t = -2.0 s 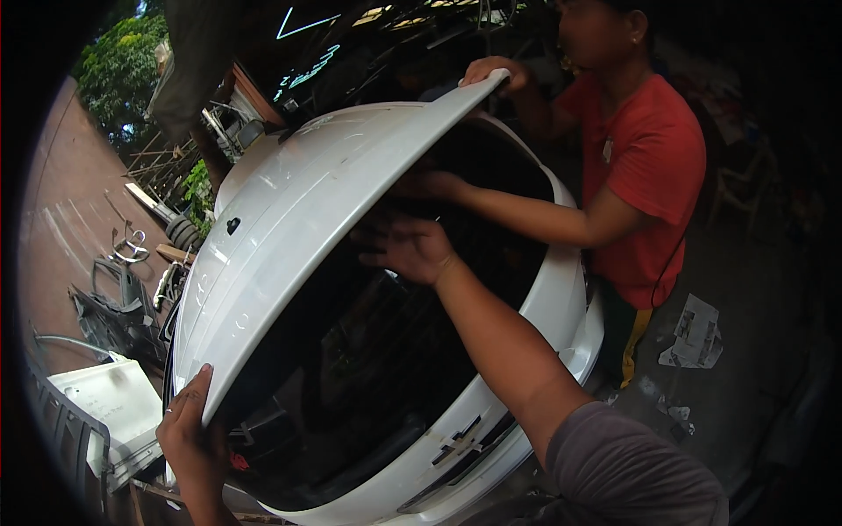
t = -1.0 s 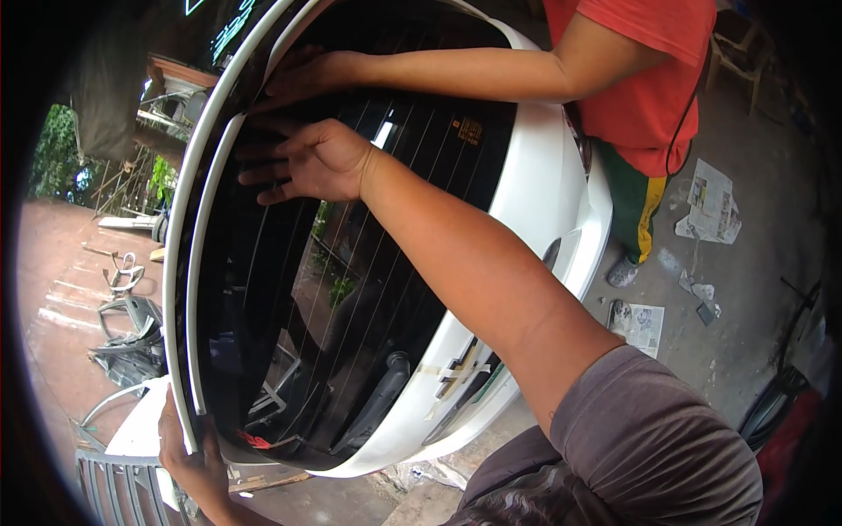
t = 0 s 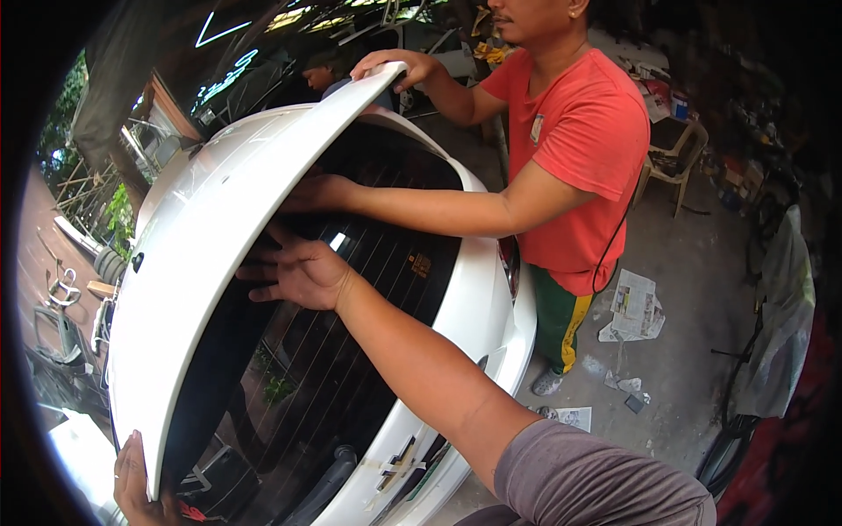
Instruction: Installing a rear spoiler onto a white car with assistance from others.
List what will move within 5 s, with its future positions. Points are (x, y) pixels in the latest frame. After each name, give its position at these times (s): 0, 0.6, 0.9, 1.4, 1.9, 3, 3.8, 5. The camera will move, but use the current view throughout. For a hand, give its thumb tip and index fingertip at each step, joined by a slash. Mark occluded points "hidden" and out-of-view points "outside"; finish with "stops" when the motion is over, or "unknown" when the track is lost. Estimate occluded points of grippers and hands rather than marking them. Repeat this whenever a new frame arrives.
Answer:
white rear spoiler: (221, 221) (220, 226) (220, 227) (216, 227) (204, 296) (207, 282) (195, 300) (191, 411)
left hand: (157, 478)/(138, 437) (154, 485)/(137, 439) (155, 482)/(136, 436) (159, 480)/(134, 435) (174, 492)/(146, 433) (167, 485)/(142, 431) (169, 477)/(145, 430) outside/(153, 516)
right hand: (278, 253)/(251, 213) (278, 254)/(251, 216) (278, 255)/(251, 216) (278, 251)/(252, 218) (294, 253)/(266, 249) (393, 473)/(322, 493) (438, 313)/(317, 292) (387, 169)/(324, 167)

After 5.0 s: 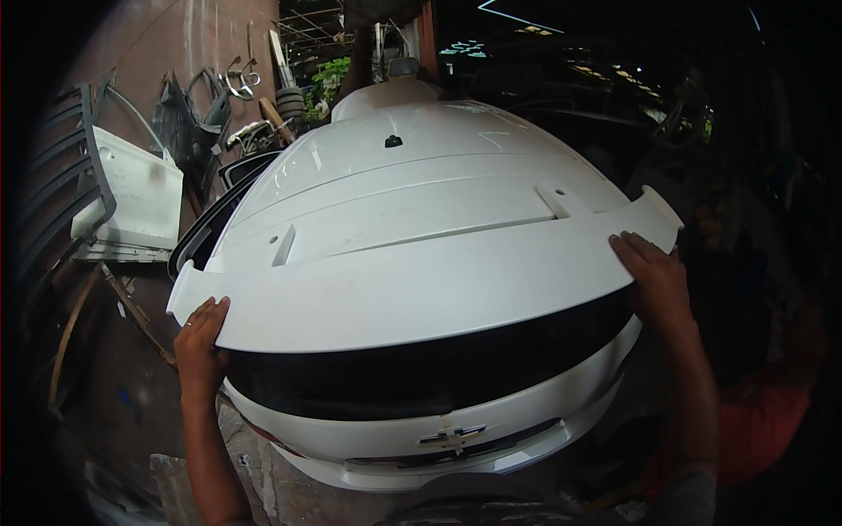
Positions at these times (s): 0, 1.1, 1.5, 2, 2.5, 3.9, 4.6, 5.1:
white rear spoiler: (428, 287) (440, 270) (411, 282) (424, 291) (423, 303) (425, 327) (416, 308) (428, 286)
left hand: (216, 337)/(224, 299) (207, 321)/(219, 284) (214, 335)/(221, 286) (293, 246)/(281, 225) (283, 245)/(279, 226) (274, 245)/(270, 228) (291, 237)/(280, 223) (287, 237)/(281, 219)
right hand: (639, 271)/(616, 241) (593, 215)/(581, 176) (559, 212)/(561, 195) (563, 212)/(561, 189) (568, 212)/(565, 190) (563, 205)/(557, 183) stops

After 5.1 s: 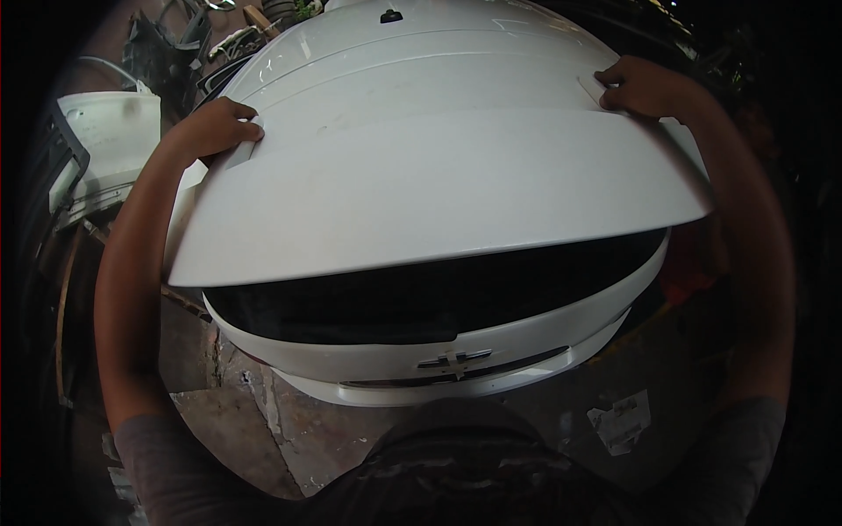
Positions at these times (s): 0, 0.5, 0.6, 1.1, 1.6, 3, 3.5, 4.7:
white rear spoiler: (432, 184) (429, 158) (429, 159) (430, 157) (427, 155) (415, 149) (418, 158) (418, 156)
left hand: (255, 137)/(251, 117) (261, 141)/(257, 116) (261, 142)/(258, 116) (261, 142)/(256, 117) (261, 142)/(240, 124) (165, 322)/(156, 307) (219, 159)/(203, 151) (229, 137)/(212, 142)
right hand: (609, 101)/(603, 77) (602, 98)/(599, 92) (600, 97)/(599, 92) (601, 101)/(596, 86) (602, 102)/(592, 81) (590, 74)/(605, 89) (590, 81)/(606, 90) (591, 102)/(593, 82)

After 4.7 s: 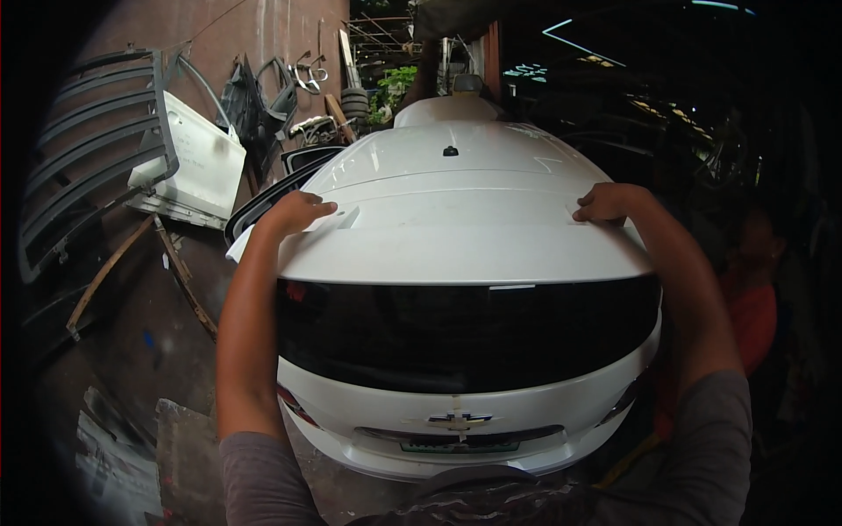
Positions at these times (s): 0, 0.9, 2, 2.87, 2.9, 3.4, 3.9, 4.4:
white rear spoiler: (458, 254) (459, 248) (459, 248) (464, 250) (465, 250) (464, 247) (465, 240) (471, 233)
left hand: (335, 209)/(315, 208) (316, 217)/(304, 203) (256, 278)/(290, 234) (276, 256)/(298, 231) (278, 255)/(300, 231) (278, 249)/(302, 226) (273, 243)/(299, 226) (305, 233)/(263, 222)

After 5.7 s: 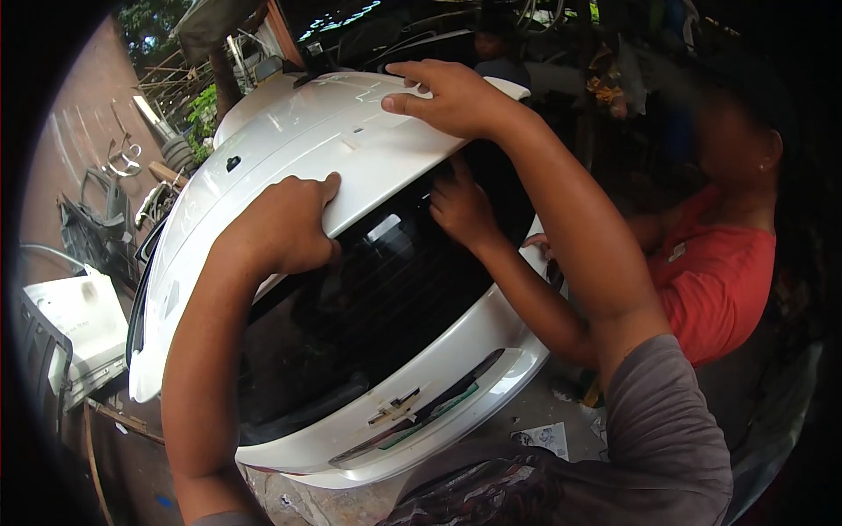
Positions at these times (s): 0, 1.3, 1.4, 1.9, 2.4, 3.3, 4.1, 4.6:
white rear spoiler: (309, 191) (323, 128) (303, 104) (277, 102) (256, 96) (287, 63) (300, 81) (296, 127)
left hand: (320, 251)/(326, 183) (267, 280)/(276, 236) (252, 275)/(256, 248) (239, 307)/(240, 257) (193, 243)/(191, 194) (229, 281)/(220, 224) (253, 282)/(246, 245) (256, 294)/(250, 265)
right hand: (382, 108)/(393, 68) (339, 217)/(341, 185) (349, 213)/(347, 181) (343, 208)/(345, 163) (351, 209)/(336, 165) (366, 203)/(350, 156) stops

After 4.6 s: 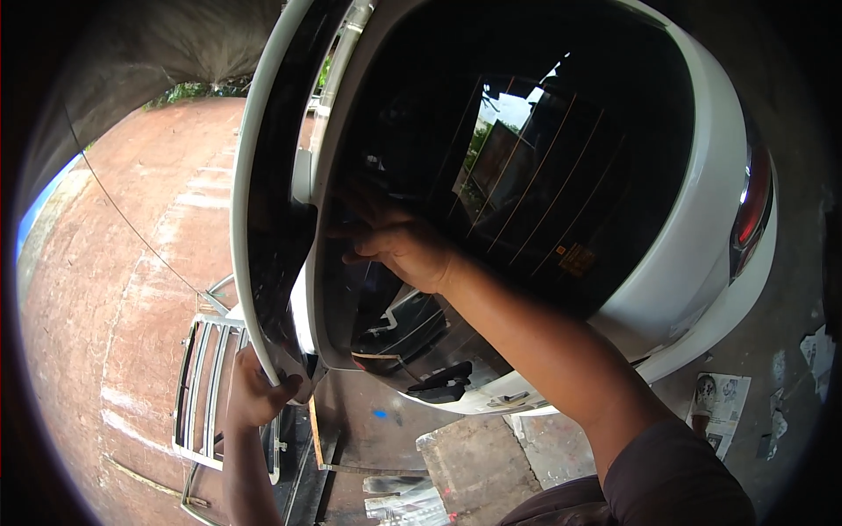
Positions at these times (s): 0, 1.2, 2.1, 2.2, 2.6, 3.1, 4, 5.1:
white rear spoiler: (267, 191) (237, 188) (308, 164) (333, 177) (334, 246) (330, 250) (201, 177) (258, 198)
left hand: (298, 384)/(288, 362) (267, 381)/(258, 337) (294, 386)/(280, 305) (304, 381)/(283, 298) (322, 374)/(295, 288) (319, 366)/(294, 283) (278, 383)/(268, 339) (279, 382)/(271, 345)
right hand: (363, 254)/(342, 177) (363, 257)/(338, 179) (366, 249)/(339, 182) (378, 244)/(346, 188) (423, 205)/(393, 191) (418, 200)/(384, 195) (341, 245)/(325, 178) (358, 245)/(337, 180)

